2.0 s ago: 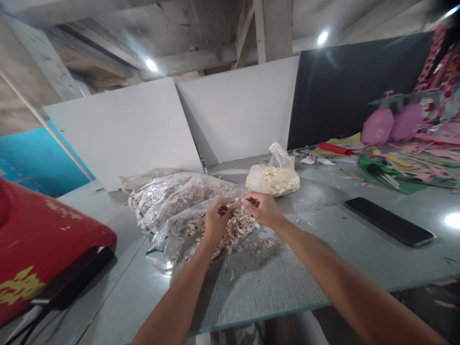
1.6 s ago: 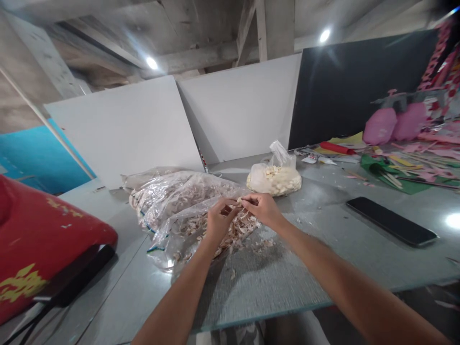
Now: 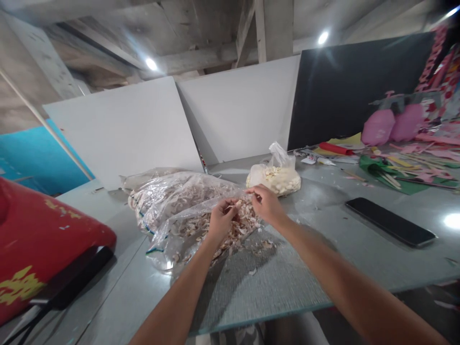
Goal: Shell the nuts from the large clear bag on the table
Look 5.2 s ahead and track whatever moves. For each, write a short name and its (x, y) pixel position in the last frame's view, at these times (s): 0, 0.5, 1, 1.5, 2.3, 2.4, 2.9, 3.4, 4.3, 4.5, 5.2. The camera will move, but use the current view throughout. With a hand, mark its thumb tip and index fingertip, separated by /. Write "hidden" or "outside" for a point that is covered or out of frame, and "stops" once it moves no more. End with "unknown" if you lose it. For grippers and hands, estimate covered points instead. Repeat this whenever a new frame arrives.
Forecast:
small pale nut or garlic clove: (238, 204) (239, 204) (238, 205) (235, 203) (237, 205) (237, 205) (238, 205) (227, 199) (237, 205) (240, 206) (238, 202)
left hand: (241, 205)/(238, 203) (243, 210)/(238, 200) (240, 208)/(238, 200) (238, 205)/(236, 197) (239, 208)/(238, 204) (239, 208)/(238, 204) (238, 208)/(238, 203) (230, 200)/(227, 196) (238, 208)/(238, 206) (240, 208)/(241, 208) (237, 205)/(236, 202)
right hand: (252, 196)/(244, 192) (244, 200)/(241, 205) (245, 204)/(242, 207) (241, 205)/(235, 204) (241, 206)/(237, 208) (242, 207)/(238, 210) (244, 206)/(241, 207) (247, 200)/(245, 203) (242, 206)/(236, 206) (245, 208)/(239, 206) (243, 202)/(238, 202)

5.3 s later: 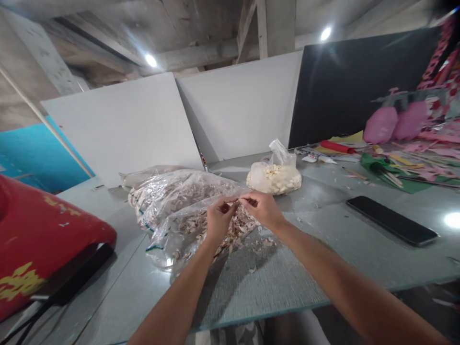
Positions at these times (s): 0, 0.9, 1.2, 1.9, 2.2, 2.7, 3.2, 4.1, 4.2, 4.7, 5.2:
right hand: (242, 200)/(237, 201) (245, 204)/(241, 203) (245, 201)/(243, 200) (241, 201)/(236, 197) (243, 201)/(240, 203) (245, 198)/(246, 206) (242, 199)/(236, 197) (242, 200)/(238, 201) stops

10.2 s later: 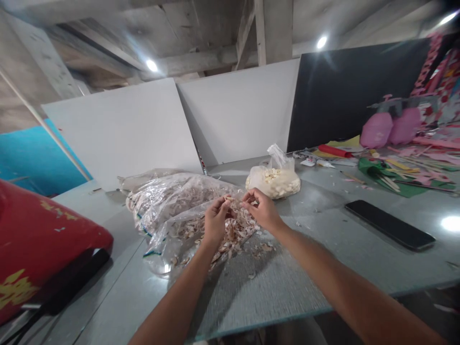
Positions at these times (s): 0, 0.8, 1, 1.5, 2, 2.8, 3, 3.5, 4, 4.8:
small pale nut or garlic clove: (227, 199) (236, 202) (236, 203) (238, 204) (232, 203) (233, 205) (236, 206) (237, 207) (232, 204) (234, 201)
left hand: (230, 201)/(231, 198) (238, 206)/(240, 202) (239, 206)/(240, 202) (239, 207)/(236, 204) (235, 205)/(232, 199) (238, 208)/(234, 202) (238, 210)/(235, 205) (239, 211)/(238, 209) (237, 207)/(231, 204) (233, 204)/(234, 198)
right hand: (242, 204)/(245, 202) (243, 203)/(247, 203) (241, 203)/(246, 205) (240, 203)/(246, 203) (253, 190)/(251, 194) (239, 205)/(232, 205) (240, 205)/(234, 207) (242, 208)/(236, 209) (244, 207)/(241, 206) (238, 208)/(236, 202)

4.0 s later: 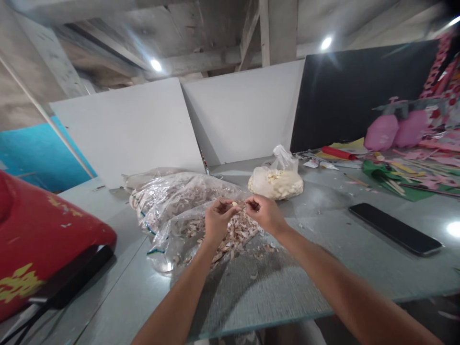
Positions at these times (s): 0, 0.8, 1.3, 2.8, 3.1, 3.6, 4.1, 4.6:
left hand: (240, 208)/(234, 204) (236, 204)/(238, 198) (240, 204)/(241, 203) (243, 206)/(241, 205) (238, 202)/(237, 206) (244, 207)/(244, 206) (231, 201)/(230, 195) (244, 208)/(240, 207)
right hand: (247, 207)/(244, 206) (241, 208)/(239, 202) (248, 202)/(243, 201) (245, 205)/(240, 204) (250, 200)/(243, 196) (246, 203)/(241, 205) stops

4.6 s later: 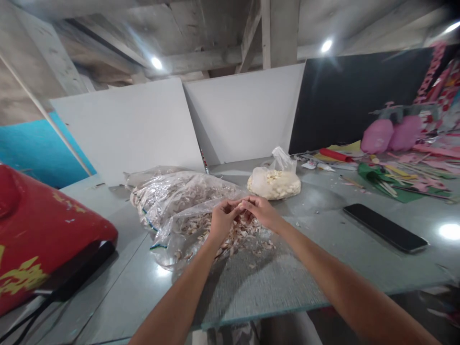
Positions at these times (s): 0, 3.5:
right hand: (243, 202)/(239, 206) (222, 243)/(219, 249)

